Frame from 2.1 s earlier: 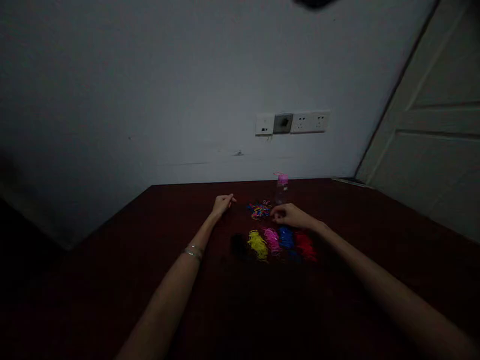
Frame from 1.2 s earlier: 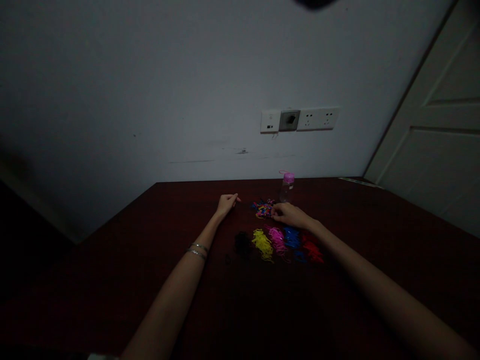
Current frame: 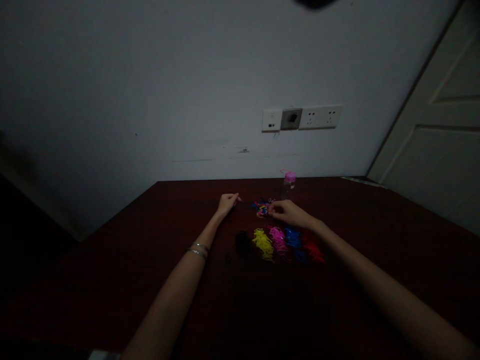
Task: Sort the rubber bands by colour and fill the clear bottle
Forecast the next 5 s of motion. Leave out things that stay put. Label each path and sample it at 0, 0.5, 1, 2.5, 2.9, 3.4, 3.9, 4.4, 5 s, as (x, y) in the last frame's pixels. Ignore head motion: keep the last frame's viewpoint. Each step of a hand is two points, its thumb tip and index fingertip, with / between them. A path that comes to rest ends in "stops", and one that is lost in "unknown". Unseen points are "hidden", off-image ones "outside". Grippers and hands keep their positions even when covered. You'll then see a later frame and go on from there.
black rubber band: (269, 213) (245, 229) hidden hidden hidden hidden hidden hidden hidden
left hand: (239, 193)/(241, 201) (239, 193)/(241, 201) (247, 200)/(247, 206) (285, 224)/(288, 225) (275, 208)/(276, 209) (235, 193)/(236, 196) (237, 195)/(238, 198) stops
right hand: (270, 214)/(270, 216) (249, 228)/(247, 228) (286, 202)/(281, 201) (298, 206)/(295, 207) (299, 206)/(295, 207) (298, 206)/(294, 207) (276, 216)/(276, 215) (281, 211)/(279, 212) (279, 208)/(279, 209)

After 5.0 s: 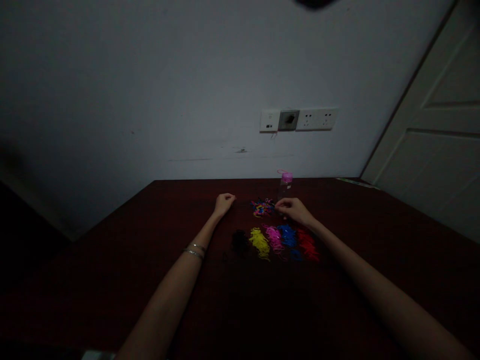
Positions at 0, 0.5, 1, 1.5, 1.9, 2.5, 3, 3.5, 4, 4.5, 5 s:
black rubber band: (275, 208) (264, 213) (247, 223) hidden hidden hidden hidden hidden hidden hidden hidden
red rubber band: hidden hidden hidden hidden hidden (252, 202) (288, 210) (303, 220) hidden hidden hidden
left hand: (234, 197)/(236, 199) (235, 198)/(236, 200) (235, 198)/(237, 200) (251, 206)/(252, 200) (251, 205)/(255, 204) (251, 202)/(252, 202) (284, 211)/(288, 211) (300, 220)/(306, 218) (235, 190)/(238, 188) (230, 194)/(229, 189) (229, 194)/(229, 191)
right hand: (276, 208)/(276, 209) (265, 213)/(265, 213) (251, 222)/(248, 221) (296, 200)/(294, 203) (297, 203)/(294, 205) (296, 204)/(294, 206) (297, 204)/(294, 206) (297, 204)/(294, 207) (295, 204)/(293, 207) (292, 206)/(289, 206) (274, 214)/(269, 210)

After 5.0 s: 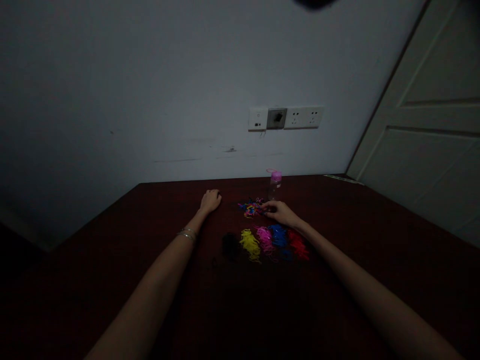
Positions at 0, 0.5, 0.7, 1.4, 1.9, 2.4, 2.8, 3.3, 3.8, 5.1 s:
red rubber band: hidden hidden hidden (265, 209) (275, 212) hidden hidden hidden hidden hidden
left hand: (220, 195)/(219, 192) (219, 196)/(219, 193) (220, 196)/(219, 192) (220, 196)/(220, 194) (219, 197)/(219, 194) (219, 197)/(219, 194) (223, 198)/(225, 197) (233, 204)/(234, 200) (235, 206)/(237, 206) (230, 198)/(231, 198)
right hand: (265, 214)/(260, 209) (266, 212)/(261, 209) (268, 211)/(262, 208) (270, 214)/(265, 211) (279, 214)/(275, 213) (289, 210)/(285, 210) stops

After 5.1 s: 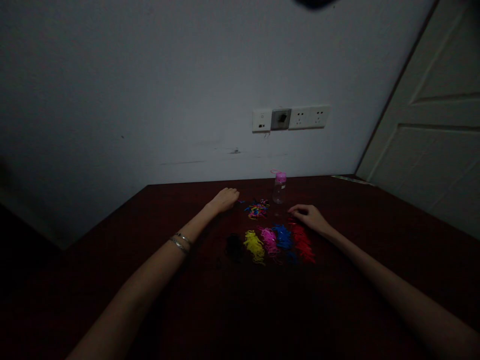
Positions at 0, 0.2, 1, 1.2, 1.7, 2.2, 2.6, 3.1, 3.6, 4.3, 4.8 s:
pink rubber band: hidden (241, 203) (264, 221) (266, 229) hidden hidden hidden hidden hidden hidden hidden
red rubber band: hidden hidden hidden hidden hidden hidden hidden hidden (267, 215) (297, 218) hidden
left hand: (235, 199)/(236, 199) (238, 203)/(238, 204) (258, 217)/(262, 219) (261, 229)/(266, 231) (265, 224)/(270, 220) (226, 195)/(227, 190) (222, 195)/(223, 191) (222, 196)/(224, 193) (222, 196)/(224, 193) (221, 196)/(223, 193) (232, 200)/(234, 199)
right hand: (294, 213)/(288, 213) (294, 213)/(288, 213) (294, 214)/(289, 214) (294, 214)/(288, 214) (294, 213)/(288, 214) (293, 213)/(288, 214) (291, 214)/(287, 213) (267, 219)/(266, 218) (268, 214)/(268, 215) (299, 217)/(299, 219) (302, 215)/(300, 216)

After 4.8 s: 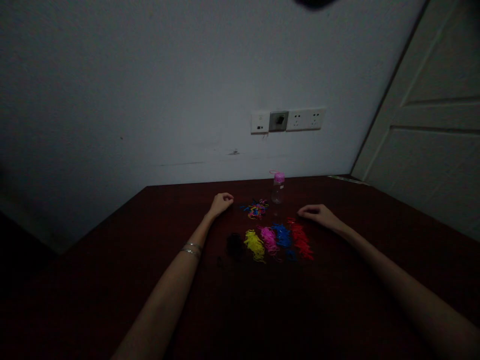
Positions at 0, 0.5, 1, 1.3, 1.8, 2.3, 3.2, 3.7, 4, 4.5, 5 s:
blue rubber band: hidden (243, 208) (247, 206) (270, 217) (278, 224) hidden hidden hidden hidden hidden hidden
blue rubber band: hidden hidden hidden hidden hidden hidden (245, 210) (244, 210) (243, 208) (272, 219) hidden
left hand: (232, 201)/(233, 200) (240, 209)/(241, 206) (245, 205)/(248, 206) (266, 217)/(270, 219) (275, 221)/(280, 219) (233, 193)/(235, 191) (243, 211)/(244, 209) (241, 210)/(244, 211) (241, 209)/(243, 210) (268, 219)/(271, 221) (258, 207)/(260, 205)
right hand: (300, 214)/(298, 216) (299, 215)/(297, 216) (299, 215)/(297, 217) (299, 215)/(297, 217) (299, 215)/(297, 216) (283, 227)/(276, 225) (283, 227)/(276, 226) (289, 220)/(281, 219) (291, 219)/(283, 217) stops

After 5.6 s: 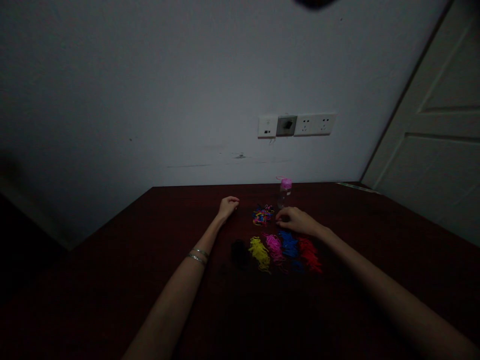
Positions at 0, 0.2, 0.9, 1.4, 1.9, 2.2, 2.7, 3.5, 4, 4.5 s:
black rubber band: hidden (274, 221) (275, 220) (264, 223) (246, 237) hidden hidden hidden hidden hidden
left hand: (238, 204)/(239, 202) (239, 206)/(241, 204) (239, 206)/(241, 204) (239, 206)/(241, 204) (239, 206)/(242, 204) (239, 206)/(241, 204) (239, 206)/(242, 205) (258, 216)/(258, 216) (258, 218)/(258, 219) (256, 213)/(257, 215)
right hand: (279, 223)/(276, 222) (275, 224)/(274, 223) (278, 220)/(275, 221) (267, 224)/(265, 225) (250, 236)/(248, 235) (271, 215)/(268, 216) (294, 210)/(294, 213) stops

